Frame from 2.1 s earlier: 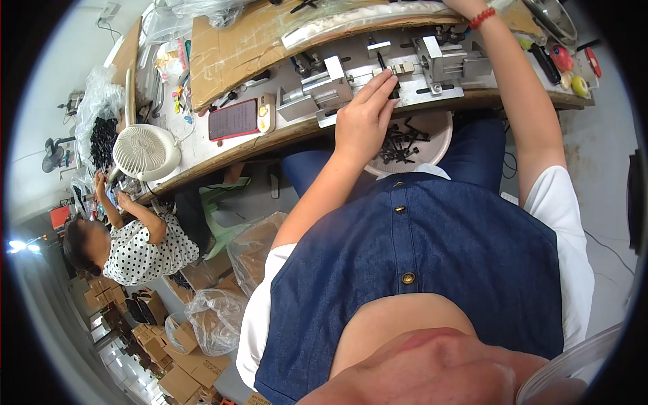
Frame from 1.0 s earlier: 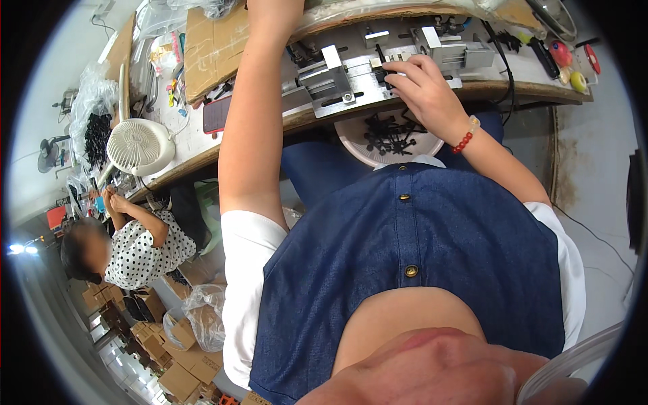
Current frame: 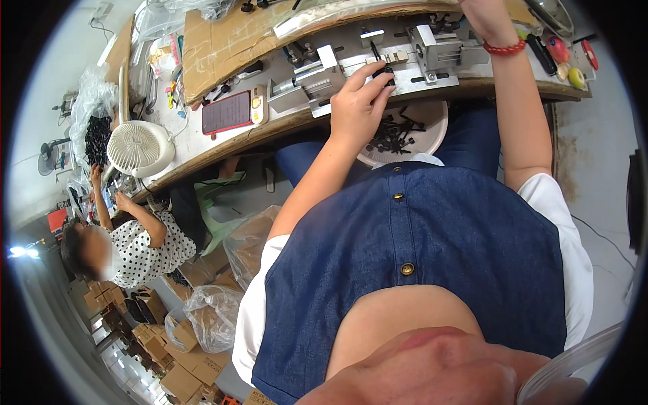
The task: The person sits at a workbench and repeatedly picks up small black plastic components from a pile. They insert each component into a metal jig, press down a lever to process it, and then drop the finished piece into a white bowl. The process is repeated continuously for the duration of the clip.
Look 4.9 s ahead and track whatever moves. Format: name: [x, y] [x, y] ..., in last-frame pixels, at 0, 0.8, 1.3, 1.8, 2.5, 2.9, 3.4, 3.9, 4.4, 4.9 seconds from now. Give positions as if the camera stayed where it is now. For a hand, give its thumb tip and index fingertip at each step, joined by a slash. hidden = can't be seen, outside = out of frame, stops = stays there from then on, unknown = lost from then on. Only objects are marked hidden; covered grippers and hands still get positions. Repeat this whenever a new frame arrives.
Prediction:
black plastic stem component: hidden hidden hidden [380, 65] [389, 84] hidden hidden hidden hidden hidden
black plastic stem component: hidden hidden hidden hidden [403, 61] [380, 58] hidden hidden hidden hidden
black plastic stem component: hidden hidden hidden hidden hidden [284, 6] [378, 61] [374, 52] hidden hidden
black plastic stem component: hidden hidden hidden hidden hidden hidden hidden hidden [377, 60] [385, 77]
left hand: [389, 88]/[391, 75] [265, 4]/outside outside [390, 91]/[387, 77] [340, 46]/[344, 25] [284, 10]/outside [382, 88]/[385, 74] [385, 87]/[387, 69] outside [345, 19]/[342, 6]
right hand: outside [398, 94]/[391, 83] [388, 57]/[387, 43] outside [414, 76]/[409, 64] [394, 88]/[389, 79] outside outside [391, 89]/[387, 78] [383, 46]/[382, 30]

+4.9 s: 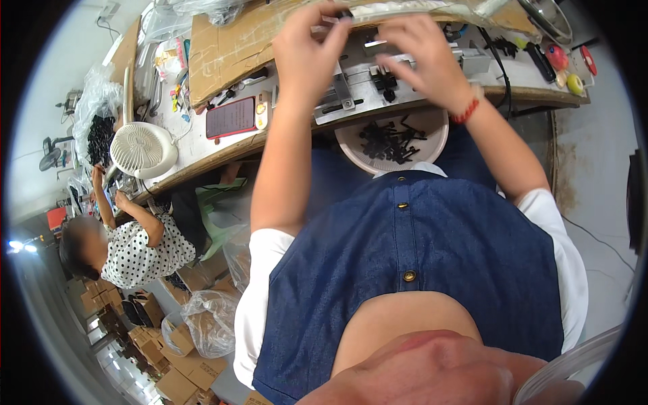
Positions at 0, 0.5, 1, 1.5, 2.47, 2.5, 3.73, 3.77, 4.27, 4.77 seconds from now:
black plastic stem component: [344, 14] [376, 63] hidden hidden hidden hidden hidden hidden hidden hidden
left hand: [347, 27]/[345, 14] [387, 96]/[390, 82] [317, 4]/outside outside [390, 94]/[395, 76] [391, 92]/[395, 73] [384, 95]/[389, 81] [385, 96]/[390, 82] [390, 93]/[391, 80] outside
right hand: [384, 54]/[384, 38] outside [397, 95]/[391, 82] [387, 87]/[384, 72] [413, 5]/outside [419, 22]/[414, 10] outside outside [415, 5]/[411, 1] [396, 97]/[390, 86]

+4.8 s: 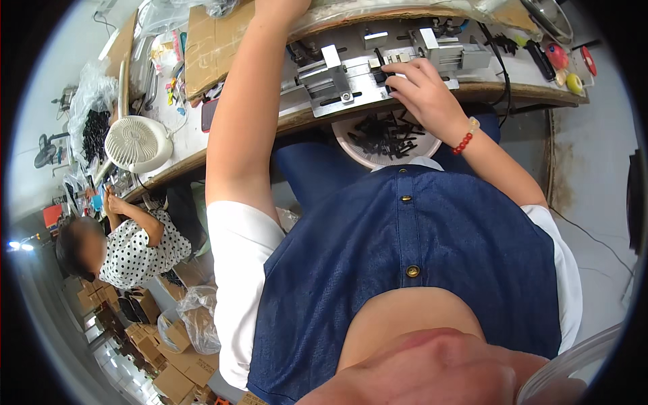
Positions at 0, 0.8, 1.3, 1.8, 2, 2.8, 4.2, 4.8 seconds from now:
black plastic stem component: hidden hidden [417, 8] [378, 58] [376, 58] hidden hidden hidden
left hand: outside [394, 94]/[395, 81] [390, 77]/[386, 61] outside outside [393, 89]/[394, 77] [377, 155]/[388, 143] [181, 84]/[178, 79]
right hand: [396, 92]/[391, 81] outside [424, 17]/[419, 4] [393, 90]/[388, 79] [390, 90]/[387, 79] outside [452, 56]/[444, 49] [526, 47]/[531, 45]

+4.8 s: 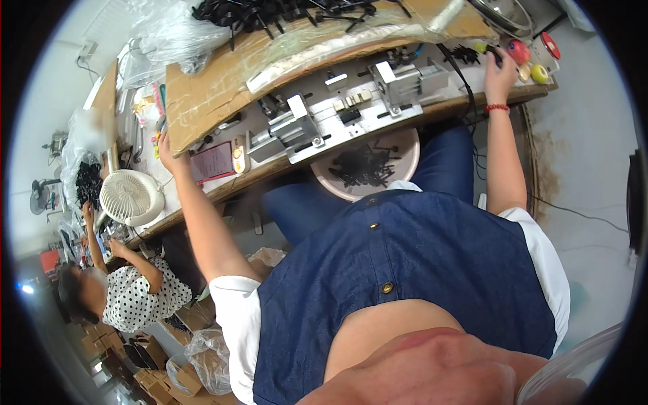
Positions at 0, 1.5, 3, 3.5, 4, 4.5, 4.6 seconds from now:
black plastic stem component: hidden hidden [365, 107] [340, 100] hidden hidden hidden
black plastic stem component: hidden hidden hidden hidden [340, 109] [342, 121] [340, 126]
black plastic stem component: hidden hidden hidden hidden hidden [358, 64] [360, 97]
left hand: [166, 141]/[163, 136] [257, 7]/[265, 7] [340, 111]/[337, 91] [284, 48]/[285, 36] [352, 132]/[350, 120] [341, 108]/[336, 91] [317, 68]/[312, 51]
right hand: [484, 49]/[489, 45] [355, 130]/[348, 117] [371, 118]/[363, 102] [355, 129]/[349, 120] [335, 10]/[338, 1] [359, 82]/[354, 68] [363, 114]/[355, 98]

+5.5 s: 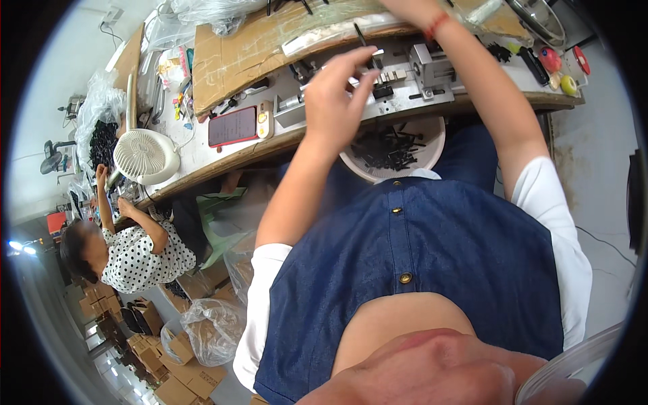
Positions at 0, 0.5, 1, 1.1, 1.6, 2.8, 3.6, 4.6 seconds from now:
black plastic stem component: [364, 45] [381, 77] [382, 95] [385, 104] hidden hidden hidden hidden
black plastic stem component: hidden hidden [403, 42] [396, 80] [376, 73] hidden hidden hidden
black plastic stem component: hidden hidden hidden hidden hidden [381, 91] [381, 75] hidden
left hand: [378, 71]/[374, 55] [388, 108]/[392, 94] [376, 73]/[382, 54] [358, 30]/[369, 17] outside [391, 120]/[388, 100] [394, 105]/[393, 92] [339, 15]/[338, 4]
right hand: outside outside [409, 68]/[405, 54] [404, 96]/[400, 83] [389, 105]/[385, 93] outside outside [388, 87]/[384, 75]

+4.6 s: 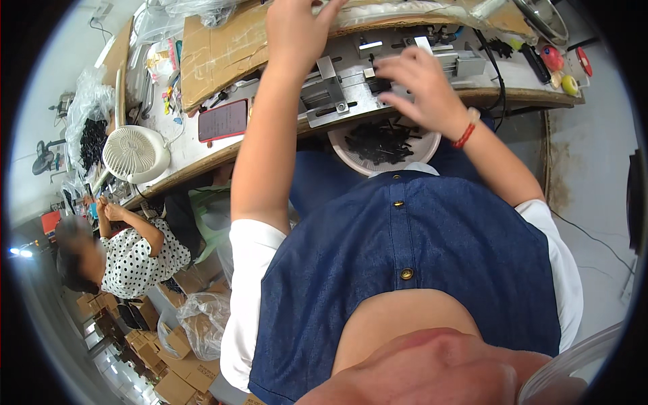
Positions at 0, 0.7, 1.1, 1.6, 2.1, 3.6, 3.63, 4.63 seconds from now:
black plastic stem component: hidden [378, 67] [382, 93] hidden hidden hidden hidden hidden
black plastic stem component: hidden hidden [417, 14] [376, 67] [377, 76] hidden hidden hidden
black plastic stem component: hidden hidden hidden hidden hidden [357, 7] [353, 7] [365, 47]
left hand: [339, 5]/outside [391, 98]/[390, 85] [378, 78]/[373, 60] outside [313, 10]/[313, 2] [361, 10]/outside [355, 12]/outside [373, 77]/[371, 60]
right hand: [389, 82]/[385, 70] outside [418, 14]/outside [392, 99]/[385, 89] [383, 101]/[382, 81] outside outside outside

